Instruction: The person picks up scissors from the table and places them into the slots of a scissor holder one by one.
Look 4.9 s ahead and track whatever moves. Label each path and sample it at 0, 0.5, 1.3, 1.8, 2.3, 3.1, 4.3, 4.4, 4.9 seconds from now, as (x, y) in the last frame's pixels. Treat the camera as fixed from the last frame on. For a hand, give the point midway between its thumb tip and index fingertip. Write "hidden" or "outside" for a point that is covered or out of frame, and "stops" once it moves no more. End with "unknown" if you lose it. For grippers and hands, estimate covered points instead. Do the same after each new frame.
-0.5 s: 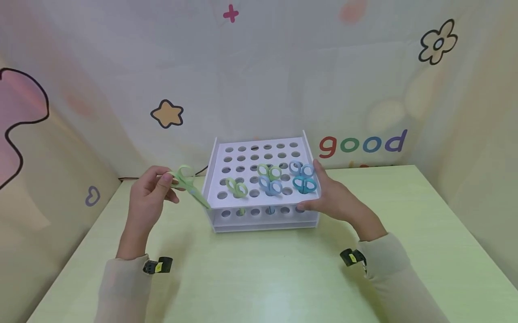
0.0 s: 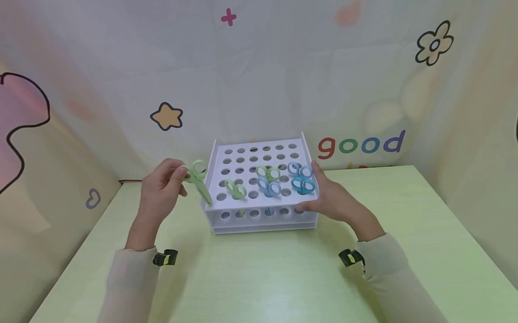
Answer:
light green scissors: (199, 181) (201, 175) (207, 166) (209, 161) (218, 158) (227, 161) (232, 170) (232, 170) (235, 173)
left hand: (195, 169) (199, 164) (206, 155) (208, 151) (216, 149) (224, 151) (227, 161) (227, 162) (233, 165)

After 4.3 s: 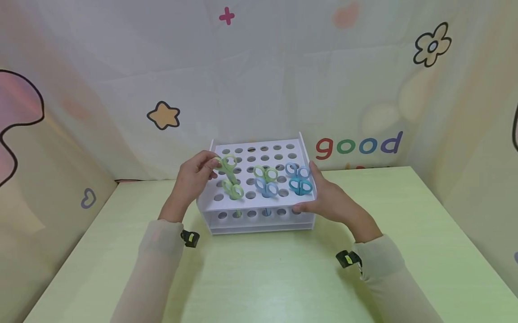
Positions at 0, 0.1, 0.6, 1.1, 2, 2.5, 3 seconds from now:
left hand: (224, 161) (225, 162) (230, 165) (233, 169) (228, 166) (215, 169) (220, 179)

